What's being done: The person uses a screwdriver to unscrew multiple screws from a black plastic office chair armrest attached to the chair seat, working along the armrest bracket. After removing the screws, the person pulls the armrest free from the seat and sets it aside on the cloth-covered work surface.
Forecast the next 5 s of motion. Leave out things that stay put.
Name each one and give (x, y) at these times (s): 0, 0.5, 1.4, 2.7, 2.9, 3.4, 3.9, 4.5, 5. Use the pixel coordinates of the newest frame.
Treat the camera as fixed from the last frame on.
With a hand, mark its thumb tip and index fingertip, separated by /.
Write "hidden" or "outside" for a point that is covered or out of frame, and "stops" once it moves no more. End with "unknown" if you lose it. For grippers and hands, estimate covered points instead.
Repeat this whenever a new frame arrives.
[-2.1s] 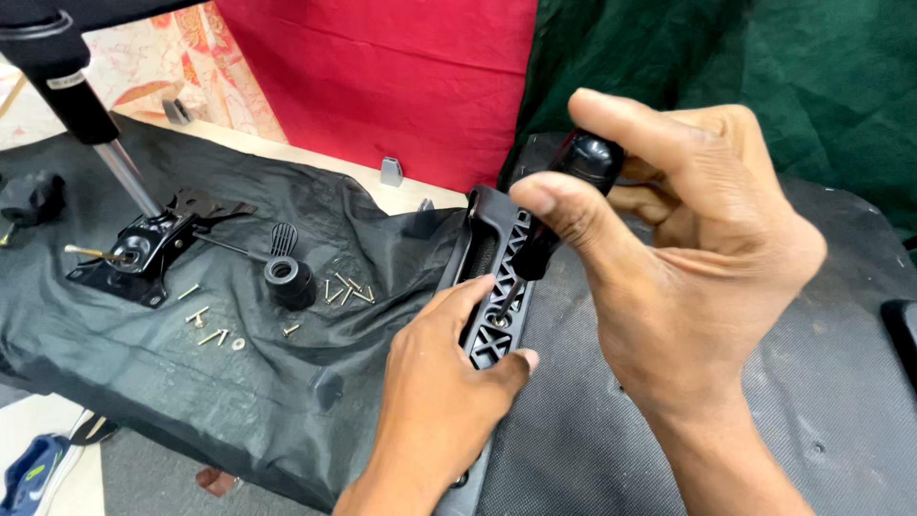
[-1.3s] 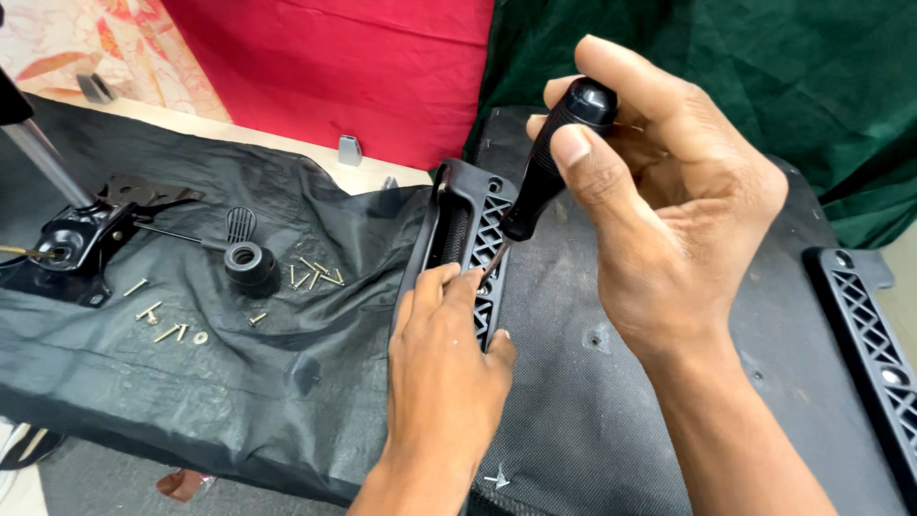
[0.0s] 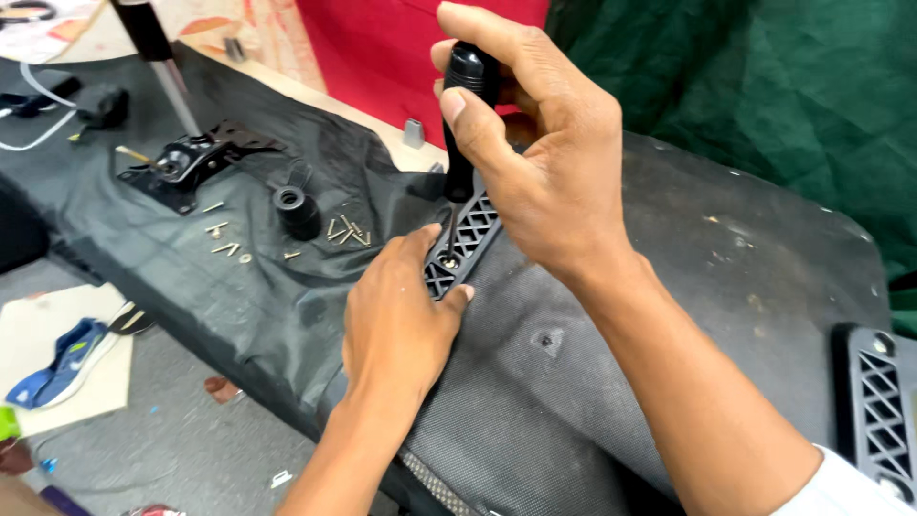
black-handled screwdriver: (463, 151) (439, 149) (426, 161) (468, 143) (470, 136) (472, 134) (463, 133) (442, 137) (439, 140)
brass-colored screw: (450, 264) (430, 255) (413, 261) (429, 237) (428, 232) (428, 231) (430, 227) (420, 236) (418, 241)
left hand: (467, 292)/(429, 220) (467, 291)/(432, 220) (466, 294)/(444, 239) (466, 292)/(429, 227) (468, 293)/(431, 233) (463, 296)/(435, 231) (493, 315)/(432, 222) (481, 318)/(425, 220) (479, 315)/(418, 242)
right hand: (439, 100)/(446, 7) (425, 110)/(425, 28) (396, 120)/(426, 35) (448, 79)/(478, 19) (441, 84)/(470, 21) (465, 67)/(488, 2) (444, 85)/(470, 6) (430, 93)/outside (412, 91)/outside

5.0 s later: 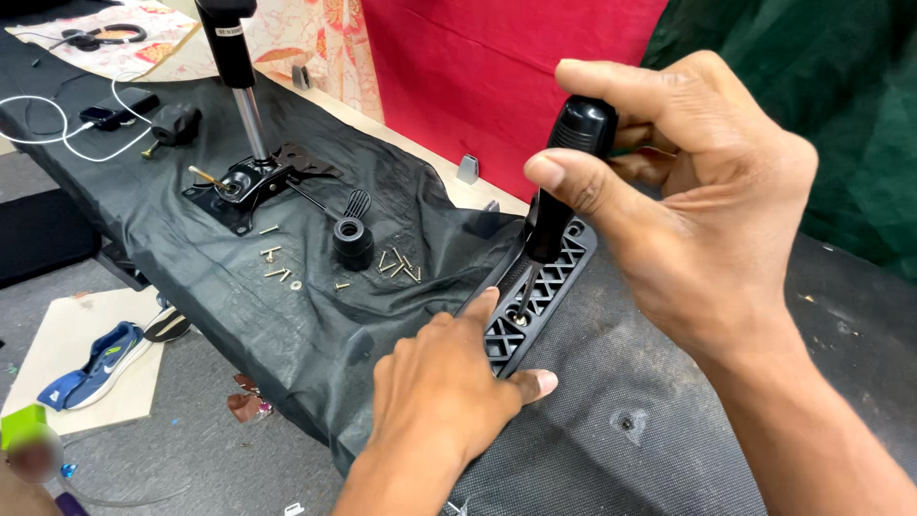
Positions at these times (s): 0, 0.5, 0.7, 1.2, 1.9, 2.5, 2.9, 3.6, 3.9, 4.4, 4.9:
black-handled screwdriver: (552, 212) (552, 218) (557, 218) (573, 225) (586, 219) (585, 217) (582, 218) (587, 222) (569, 214) stops
left hand: (545, 386)/(476, 297) (530, 358)/(480, 327) (529, 359)/(478, 327) (537, 366)/(479, 322) (537, 371)/(479, 322) (538, 374)/(481, 323) (538, 376)/(479, 327) (537, 374)/(478, 312) stops
right hand: (529, 159)/(567, 64) (534, 158)/(575, 84) (555, 125)/(590, 71) (567, 144)/(604, 81) (613, 129)/(626, 67) (602, 133)/(611, 76) (585, 150)/(611, 80) (617, 132)/(607, 94) (552, 149)/(586, 81) (581, 142)/(596, 88) (571, 121)/(591, 65)

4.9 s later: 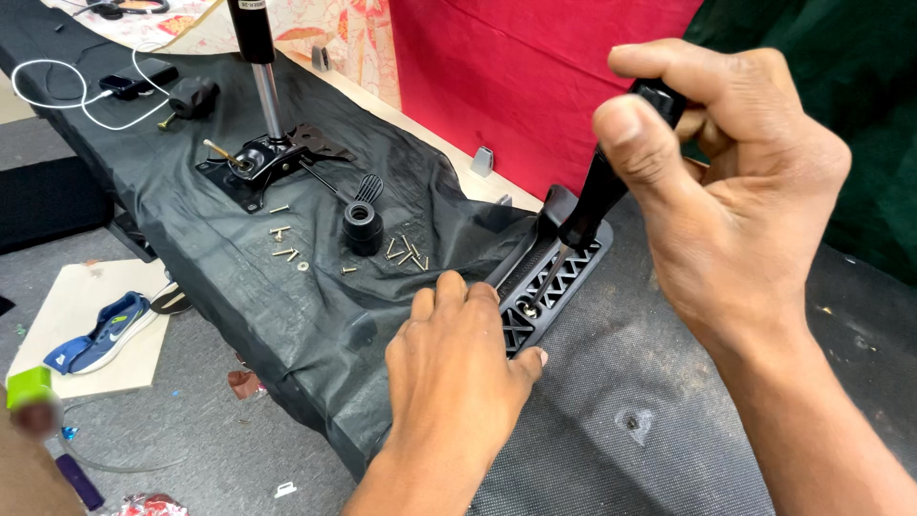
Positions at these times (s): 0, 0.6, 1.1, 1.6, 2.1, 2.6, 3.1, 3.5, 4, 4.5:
black-handled screwdriver: (595, 204) (602, 202) (592, 201) (602, 199) (606, 195) (606, 194) (619, 202) (637, 223) (587, 210) (542, 196)
brass-colored screw: (529, 310) (531, 309) (528, 313) (531, 311) (531, 311) (535, 307) (555, 308) (587, 319) (517, 294) (473, 281)
left hand: (537, 364)/(484, 303) (541, 363)/(487, 301) (540, 363)/(485, 310) (541, 361)/(486, 308) (540, 360)/(487, 305) (538, 361)/(484, 311) (541, 341)/(487, 301) (547, 342)/(496, 284) (527, 359)/(490, 302) (513, 362)/(484, 302)
right hand: (597, 108)/(621, 52) (596, 128)/(648, 44) (576, 136)/(632, 49) (611, 117)/(659, 50) (617, 108)/(671, 41) (611, 123)/(663, 60) (634, 125)/(675, 60) (630, 169)/(679, 82) (576, 155)/(646, 71) (527, 126)/(601, 46)

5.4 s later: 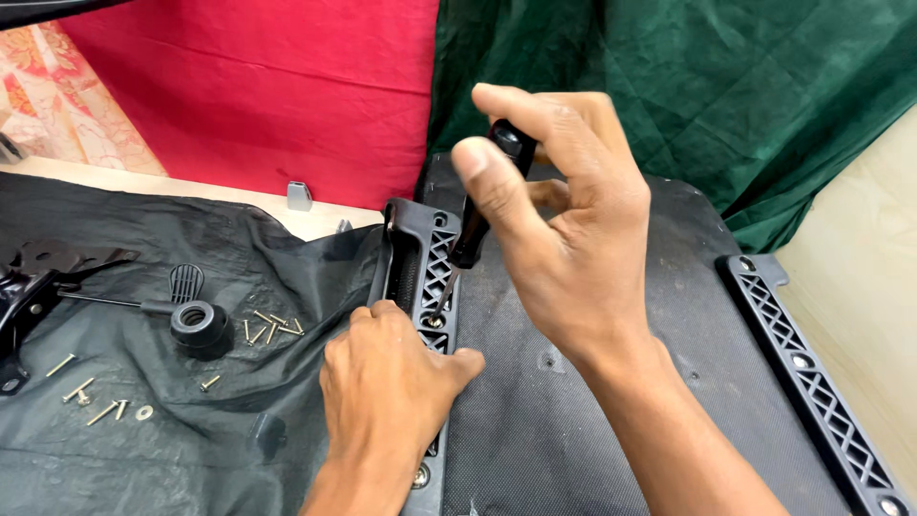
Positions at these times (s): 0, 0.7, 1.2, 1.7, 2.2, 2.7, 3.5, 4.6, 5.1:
black-handled screwdriver: (476, 225) (473, 216) (472, 222) (470, 225) (467, 223) (469, 220) (466, 215) (453, 215) (459, 218)
left hand: (468, 352)/(394, 325) (437, 272)/(392, 273) (456, 256)/(416, 271) (477, 260)/(417, 254) (474, 258)/(427, 260) (473, 258)/(423, 264) (436, 286)/(430, 281) (451, 319)/(419, 311) (456, 314)/(423, 309)
right hand: (465, 150)/(481, 97) (469, 153)/(496, 86) (481, 152)/(495, 87) (454, 165)/(485, 88) (453, 160)/(477, 96) (448, 161)/(478, 85) (455, 153)/(477, 92) (421, 155)/(447, 87) (460, 151)/(460, 89)

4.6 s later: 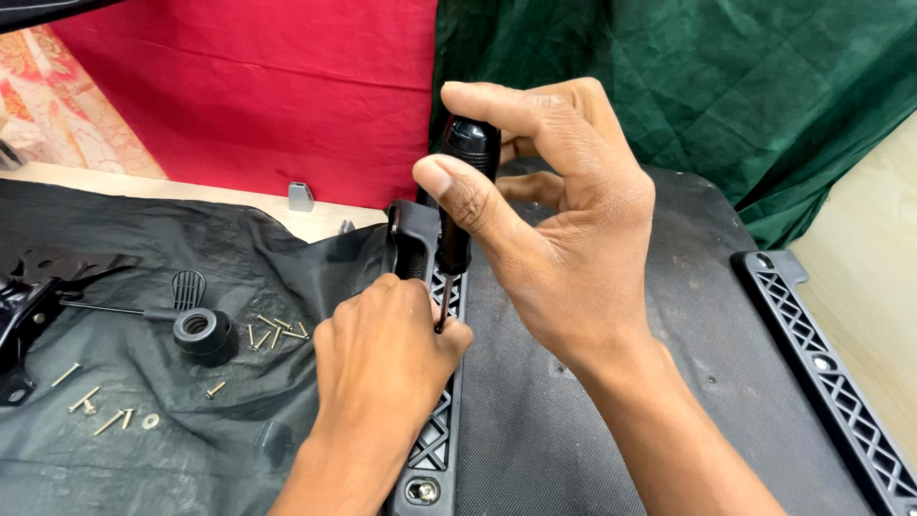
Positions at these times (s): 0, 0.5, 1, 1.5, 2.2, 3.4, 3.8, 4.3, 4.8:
black-handled screwdriver: (457, 229) (463, 231) (476, 229) (474, 226) (473, 225) (495, 228) (485, 228) stops
left hand: (456, 330)/(423, 321) (462, 324)/(427, 319) (455, 322)/(423, 322) (462, 324)/(430, 314) (461, 325)/(428, 321) (462, 330)/(429, 314) (465, 333)/(432, 315) (460, 328)/(428, 301) (456, 319)/(425, 309)
right hand: (423, 166)/(449, 94) (464, 161)/(463, 95) (486, 166)/(486, 101) (466, 164)/(474, 102) (443, 141)/(472, 83) (495, 165)/(513, 103) (498, 158)/(506, 101) (493, 152)/(496, 93) (483, 167)/(497, 112)

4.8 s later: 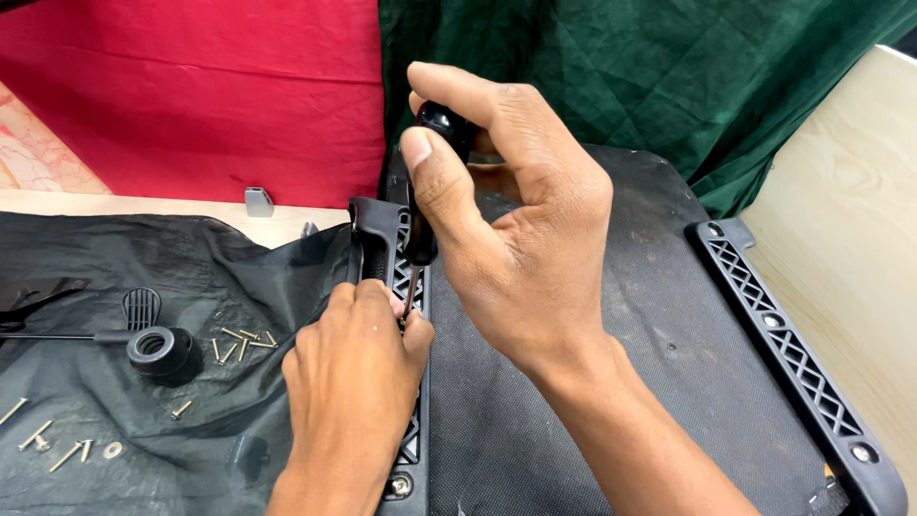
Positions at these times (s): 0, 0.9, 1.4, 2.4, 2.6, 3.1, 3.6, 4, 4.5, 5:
black-handled screwdriver: (424, 218) (408, 218) (406, 220) (411, 219) (417, 213) (416, 215) (412, 212) (413, 215) (443, 242) (418, 226)
right hand: (417, 158)/(429, 100) (379, 138)/(402, 83) (370, 138)/(387, 83) (379, 148)/(404, 92) (401, 135)/(403, 83) (374, 145)/(417, 84) (359, 146)/(400, 91) (398, 126)/(406, 81) (400, 133)/(408, 83) (376, 148)/(406, 103)

